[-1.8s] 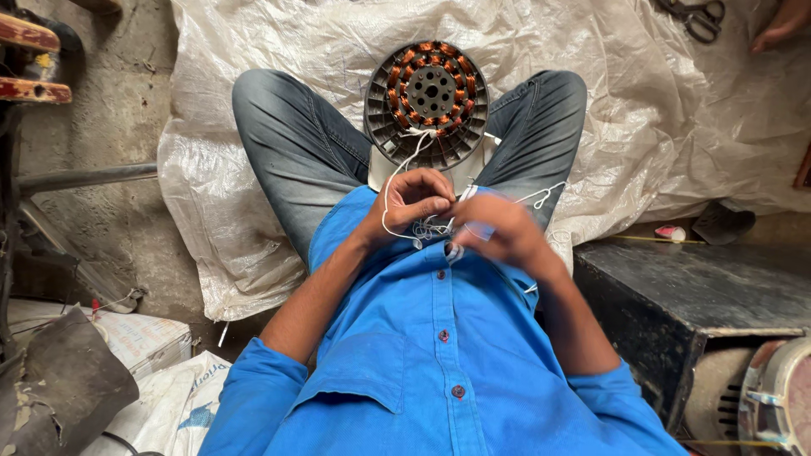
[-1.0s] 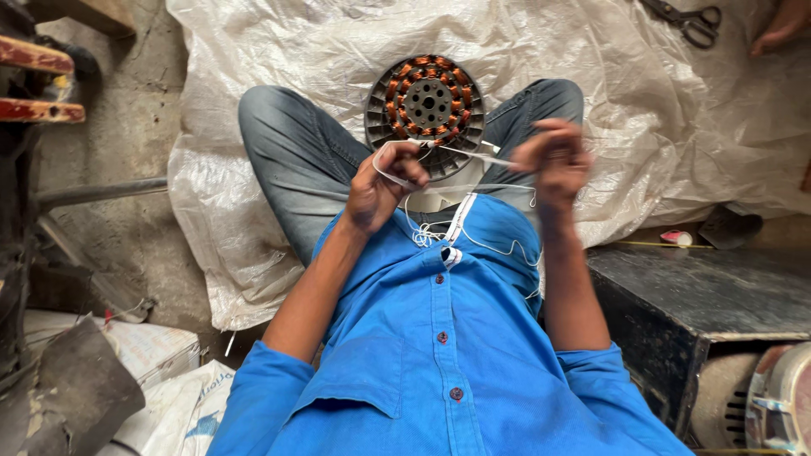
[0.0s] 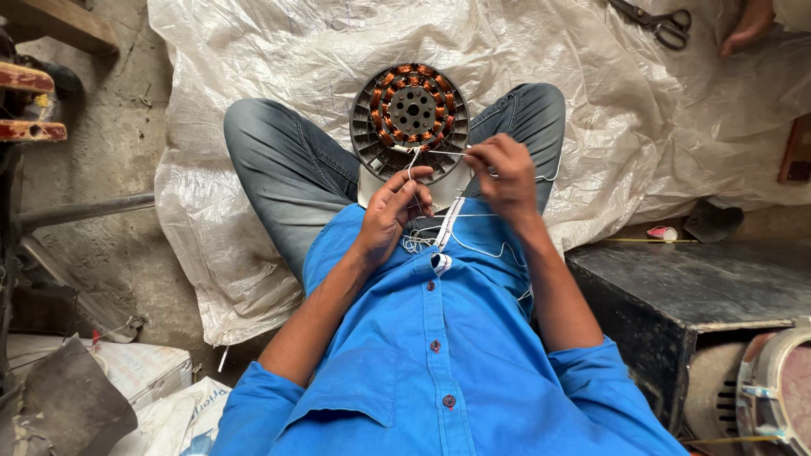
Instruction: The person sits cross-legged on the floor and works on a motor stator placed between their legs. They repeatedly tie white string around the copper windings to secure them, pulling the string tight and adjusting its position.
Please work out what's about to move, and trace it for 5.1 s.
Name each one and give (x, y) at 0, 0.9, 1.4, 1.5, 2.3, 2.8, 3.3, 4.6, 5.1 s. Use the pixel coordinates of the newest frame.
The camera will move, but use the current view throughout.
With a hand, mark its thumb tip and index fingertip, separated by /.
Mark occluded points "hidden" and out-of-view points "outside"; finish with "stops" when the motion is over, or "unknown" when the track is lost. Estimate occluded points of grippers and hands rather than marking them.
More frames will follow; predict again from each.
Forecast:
black metal scissors: (655, 23) outside outside outside (494, 188) (123, 23) hidden hidden hidden
white string: (444, 153) (481, 154) (464, 141) (469, 145) (508, 219) (490, 205) (448, 207) (444, 212) (470, 235)
left hand: (408, 183)/(428, 173) (418, 170)/(427, 173) (412, 171)/(423, 172) (386, 173)/(398, 179) (412, 196)/(421, 194) (105, 40)/(139, 28) (31, 105)/(9, 47) (397, 194)/(407, 196) (447, 213)/(446, 194)
right hand: (467, 156)/(469, 152) outside outside outside (563, 114)/(561, 87) (542, 179)/(533, 169) (457, 209)/(472, 175) (485, 237)/(482, 237) (557, 307)/(541, 304)

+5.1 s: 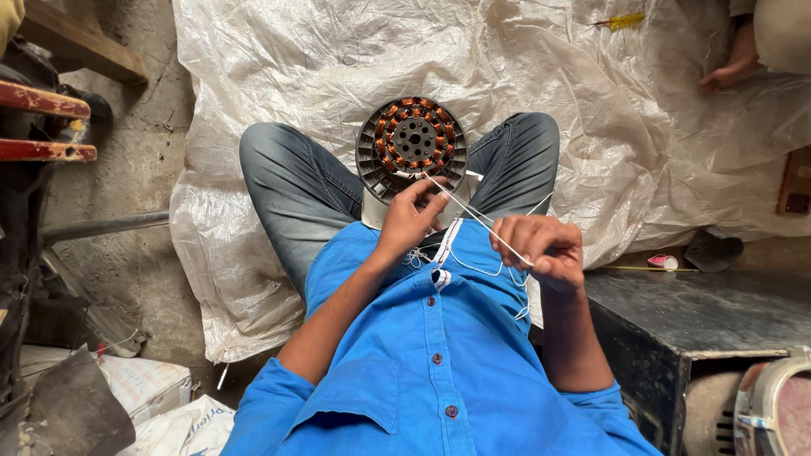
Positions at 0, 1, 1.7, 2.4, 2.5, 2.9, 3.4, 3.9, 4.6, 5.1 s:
white string: (466, 208) (449, 181) (482, 182) (409, 190) (415, 193) (460, 223) (411, 195) (439, 203) (428, 207) (421, 154)
left hand: (446, 199)/(447, 183) (413, 212)/(432, 215) (403, 205)/(420, 207) (399, 208)/(423, 216) (397, 206)/(421, 214) (406, 200)/(425, 208) (409, 215)/(430, 225) (403, 210)/(426, 216) (401, 194)/(425, 205) (396, 95)/(387, 100)
right hand: (544, 266)/(531, 268) (503, 181)/(512, 164) (745, 238)/(720, 223) (434, 202)/(434, 193) (433, 226)/(430, 218) (638, 394)/(615, 370) (427, 196)/(437, 184) (495, 267)/(497, 264) (429, 198)/(429, 186) (440, 193)/(442, 185)

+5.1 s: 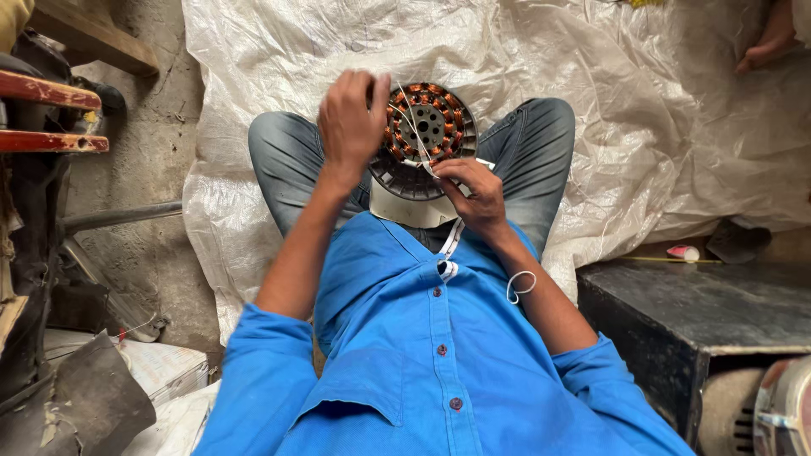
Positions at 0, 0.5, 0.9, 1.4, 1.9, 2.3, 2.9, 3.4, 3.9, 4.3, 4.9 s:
white string: (418, 142) (410, 132) (411, 132) (412, 133) (418, 145) (453, 204) (415, 195) (417, 178) (419, 177) (420, 175) (481, 250)
left hand: (392, 81)/(384, 86) (420, 173)/(417, 156) (420, 170)/(418, 158) (420, 171)/(420, 156) (422, 170)/(421, 154) (420, 172)/(419, 157) (408, 166)/(409, 151) (406, 168)/(417, 155) (406, 166)/(415, 153) (408, 165)/(418, 153) (436, 230)/(445, 220)
right hand: (440, 181)/(441, 173) (429, 163)/(430, 156) (423, 144)/(427, 139) (423, 141)/(427, 131) (434, 205)/(432, 196) (465, 213)/(477, 195) (417, 223)/(421, 216) (414, 208)/(419, 218) (435, 191)/(433, 209) (420, 206)/(421, 218) (576, 157)/(578, 155)

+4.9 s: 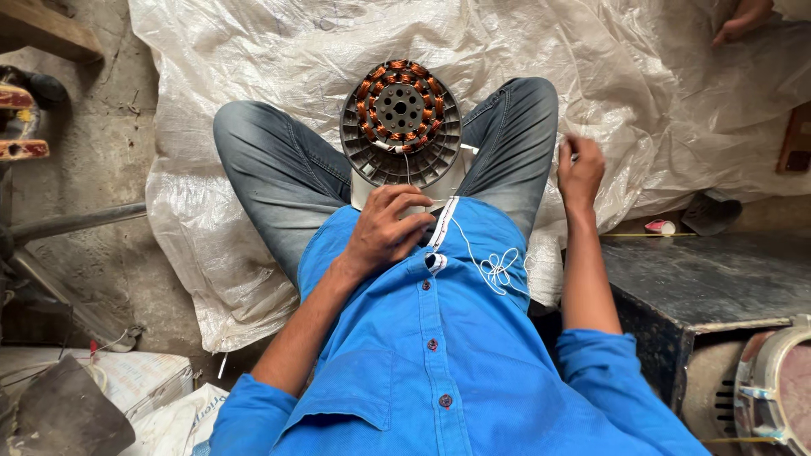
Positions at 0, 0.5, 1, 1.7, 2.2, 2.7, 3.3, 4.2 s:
white string: (469, 247) (471, 249) (475, 254) (460, 235) (410, 191) (408, 185) (407, 168) (400, 164)
left hand: (422, 228)/(430, 218) (425, 223)/(432, 209) (452, 204)/(456, 184) (420, 217)/(418, 205) (407, 198)/(400, 195) (384, 168)/(399, 196) (414, 172)/(405, 168) (403, 173)/(397, 180)
right hand: (562, 143)/(563, 142) (561, 164)/(563, 157) (556, 155)/(563, 148) (460, 189)/(466, 164) (420, 197)/(424, 189) (436, 185)/(440, 181) (428, 136)/(429, 134) (422, 125)/(425, 124)

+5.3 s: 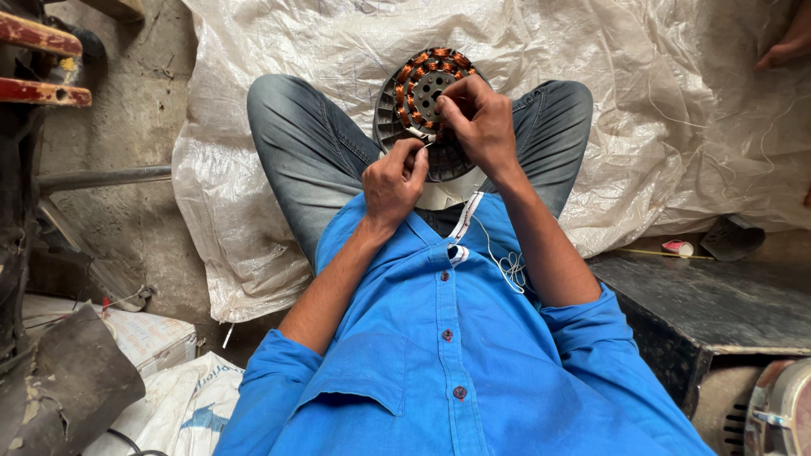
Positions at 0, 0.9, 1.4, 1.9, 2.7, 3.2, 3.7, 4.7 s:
white string: (484, 236) (486, 239) (487, 239) (416, 206) (405, 205) (400, 203) (513, 158) (511, 151)
left hand: (424, 153)/(420, 148) (420, 151)/(416, 139) (437, 168)/(436, 160) (467, 214)/(466, 207) (463, 236)/(473, 230) (447, 234)/(466, 237) (390, 187)/(427, 194) (391, 185)/(423, 190)
right hand: (440, 104)/(445, 103) (436, 115)/(438, 111) (434, 127)/(439, 115) (407, 303)/(389, 289) (437, 310)/(423, 292) (476, 175)/(473, 164) (753, 162)/(780, 143) (737, 162)/(756, 157)

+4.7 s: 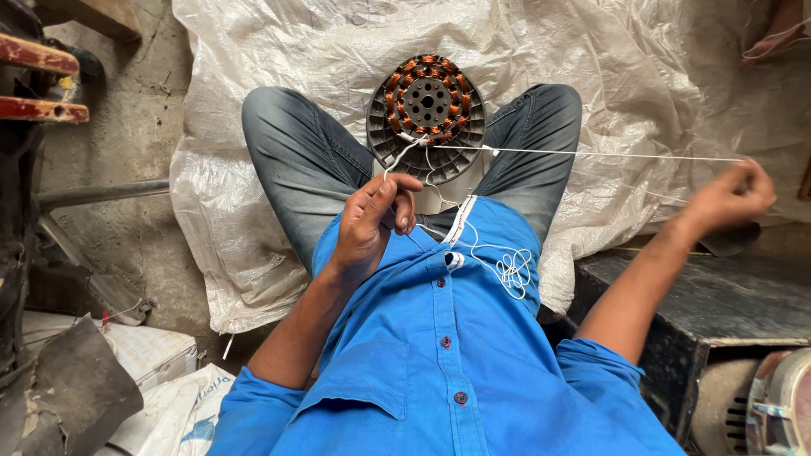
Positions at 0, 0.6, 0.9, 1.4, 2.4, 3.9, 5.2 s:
white string: (507, 151) (489, 156) (507, 151) (426, 151) (449, 181) (445, 175) (431, 122)
left hand: (387, 185)/(419, 190) (396, 179)/(426, 188) (394, 177)/(424, 185) (390, 192)/(425, 199) (411, 183)/(442, 195) (416, 182)/(446, 196) (421, 153)/(431, 134)
right hand: (733, 158)/(751, 153) (592, 180)/(586, 172) (752, 150)/(773, 148) (453, 158)/(460, 147) (505, 175)/(518, 165) (533, 272)/(537, 263) (445, 164)/(443, 153)

